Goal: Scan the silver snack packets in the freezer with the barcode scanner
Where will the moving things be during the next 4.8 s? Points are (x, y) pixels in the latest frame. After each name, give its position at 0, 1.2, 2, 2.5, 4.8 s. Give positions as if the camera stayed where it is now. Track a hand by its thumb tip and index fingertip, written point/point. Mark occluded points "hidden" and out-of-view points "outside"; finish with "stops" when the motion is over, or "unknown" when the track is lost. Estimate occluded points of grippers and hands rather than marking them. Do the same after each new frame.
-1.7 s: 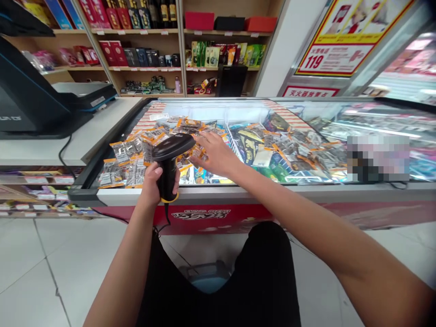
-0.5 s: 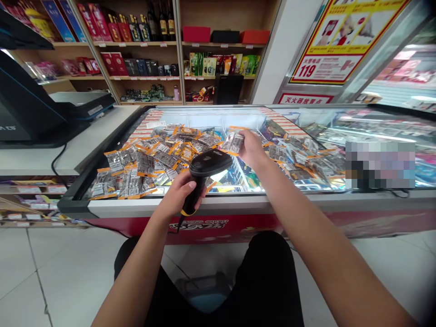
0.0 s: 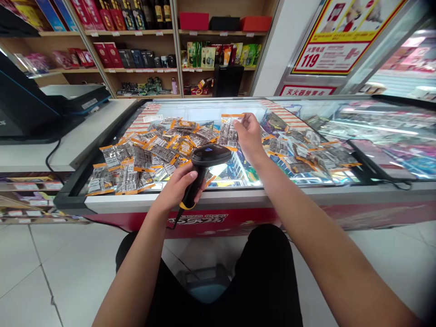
black and yellow barcode scanner: (203, 167) (191, 160) (196, 165) (197, 166) (232, 152)
silver snack packet with orange edges: (230, 130) (205, 178) (205, 178) (205, 178) hidden
silver snack packet with orange edges: hidden (254, 116) (229, 134) (233, 140) hidden
left hand: (202, 170)/(201, 179) (190, 163)/(193, 167) (193, 167)/(198, 172) (194, 168)/(197, 177) (233, 156)/(233, 158)
right hand: (234, 119)/(233, 114) (242, 120)/(243, 125) (227, 136)/(237, 140) unknown

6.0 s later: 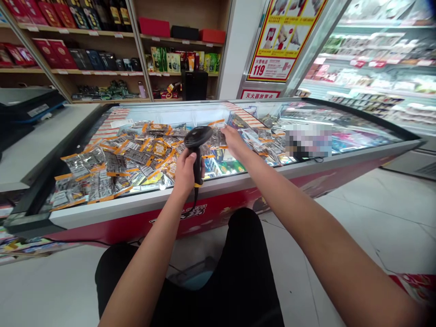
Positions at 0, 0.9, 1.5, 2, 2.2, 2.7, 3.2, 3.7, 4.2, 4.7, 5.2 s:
black and yellow barcode scanner: (196, 148) (207, 154) (204, 152) (204, 152) (201, 151) (204, 153) (204, 153) (215, 159) (211, 155) stops
silver snack packet with orange edges: hidden (248, 137) (234, 128) (227, 131) (217, 150) hidden hidden hidden hidden hidden hidden
silver snack packet with orange edges: hidden hidden hidden hidden hidden hidden (259, 129) (239, 127) (232, 138) hidden hidden
silver snack packet with orange edges: hidden hidden hidden hidden hidden hidden hidden hidden (256, 158) (249, 148) (236, 142)
left hand: (199, 151)/(198, 156) (207, 158)/(206, 162) (204, 156)/(204, 161) (205, 154)/(203, 160) (203, 153)/(202, 158) (206, 155)/(203, 159) (207, 155)/(205, 160) (218, 162)/(212, 169) (210, 158)/(208, 163) (212, 164)/(209, 167) (211, 161)/(210, 167)
right hand: (216, 125)/(215, 129) (244, 145)/(251, 142) (228, 137)/(241, 128) (225, 138)/(228, 132) (215, 149)/(217, 151) (260, 157)/(258, 150) (244, 131)/(249, 130) (226, 129)/(230, 127) (231, 139)/(232, 141) (244, 155)/(243, 139) (230, 147)/(225, 131)

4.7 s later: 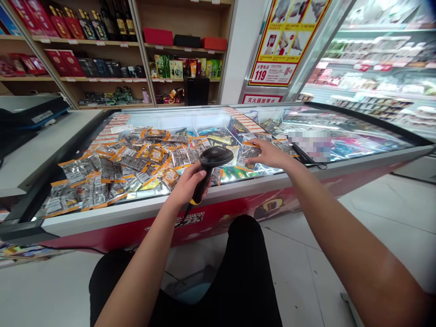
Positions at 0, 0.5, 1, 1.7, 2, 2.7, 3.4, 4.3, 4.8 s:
black and yellow barcode scanner: (210, 167) (208, 164) (206, 163) (208, 165) (205, 164) stops
silver snack packet with orange edges: (248, 154) (233, 148) (221, 147) hidden hidden hidden hidden hidden hidden
silver snack packet with orange edges: hidden hidden hidden (257, 161) (235, 148) (229, 145) (234, 143) hidden hidden
left hand: (207, 171)/(205, 175) (205, 169)/(206, 174) (204, 169)/(204, 171) (206, 170)/(206, 174) (201, 166)/(205, 172) (199, 166)/(201, 171) (199, 166)/(205, 169) (203, 166)/(203, 170) (204, 167)/(203, 171)
right hand: (243, 161)/(242, 145) (228, 153)/(223, 137) (213, 150)/(213, 140) (247, 161)/(251, 155) (228, 147)/(231, 143) (219, 147)/(226, 141) (226, 145)/(233, 137) (245, 138)/(252, 134) (250, 146)/(252, 145)

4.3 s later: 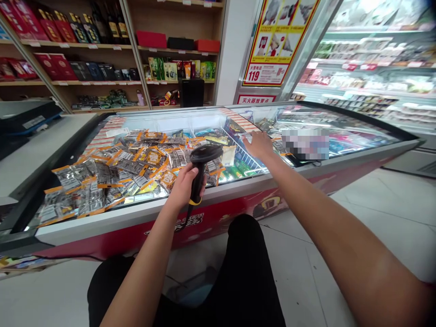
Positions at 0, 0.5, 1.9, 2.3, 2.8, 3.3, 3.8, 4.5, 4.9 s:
black and yellow barcode scanner: (202, 164) (202, 165) (187, 161) (185, 160) (185, 160) (202, 167) (202, 167) (146, 165) (142, 170)
silver snack packet with orange edges: hidden (250, 147) hidden (210, 161) (210, 161) hidden hidden hidden hidden
silver snack packet with orange edges: hidden hidden hidden hidden (248, 157) (226, 134) (218, 134) (196, 143) hidden
left hand: (201, 167)/(201, 172) (202, 168)/(201, 173) (188, 163)/(192, 166) (184, 162)/(190, 165) (185, 162)/(189, 167) (201, 171)/(202, 174) (204, 171)/(202, 175) (152, 180)/(146, 169) (142, 175)/(114, 152)
right hand: (241, 138)/(248, 134) (247, 146)/(248, 145) unknown

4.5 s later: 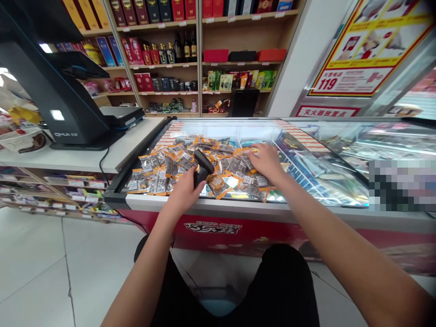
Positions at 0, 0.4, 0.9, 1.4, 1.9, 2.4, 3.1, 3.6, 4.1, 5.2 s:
black and yellow barcode scanner: (202, 166) (204, 171) (204, 171) (202, 171) (210, 162) (272, 157) (189, 149) (204, 143) (219, 137) (295, 159)
heap of silver snack packets: (194, 168) (194, 168) (194, 168) (194, 168) (194, 168) (199, 171) (168, 166) (175, 165) stops
left hand: (203, 180)/(198, 169) (199, 174)/(182, 152) (206, 162)/(180, 121) (160, 166)/(157, 154) (153, 175)/(146, 161) (163, 169)/(146, 157) (162, 168)/(145, 158) (148, 165)/(124, 162) (148, 171)/(141, 159) (209, 172)/(214, 166)
right hand: (247, 151)/(247, 147) (253, 162)/(265, 137) (225, 159)/(250, 117) (193, 186)/(200, 171) (205, 183)/(207, 175) (262, 172)/(264, 168) (191, 161)/(193, 155) unknown

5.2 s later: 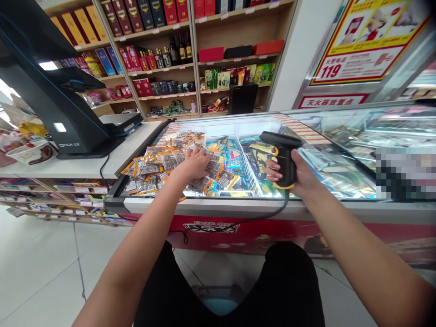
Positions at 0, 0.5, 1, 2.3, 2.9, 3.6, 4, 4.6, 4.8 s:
black and yellow barcode scanner: (283, 154) (290, 160) (291, 162) (294, 163) (282, 167) (296, 162) (298, 163) (290, 164) (285, 166)
silver snack packet with orange edges: (196, 152) (249, 135) (252, 144) (271, 165) stops
silver snack packet with orange edges: hidden hidden hidden (216, 157) (229, 143) (255, 165) (264, 171) hidden hidden
silver snack packet with orange edges: hidden hidden hidden hidden hidden hidden (218, 177) (228, 174) (233, 144)
left hand: (204, 172)/(209, 165) (249, 146)/(245, 141) (249, 156)/(247, 152) (225, 160)/(226, 157) (233, 146)/(234, 142) (249, 161)/(240, 147) (263, 173)/(267, 170) (220, 176)/(224, 170) (231, 151)/(227, 148)
right hand: (285, 148)/(276, 158) (286, 158)/(278, 163) (291, 158)/(282, 168) (291, 157)/(285, 165) (279, 161)/(276, 173) (291, 157)/(286, 165) (295, 155)/(291, 163) (288, 157)/(283, 165) (283, 160)/(277, 169)

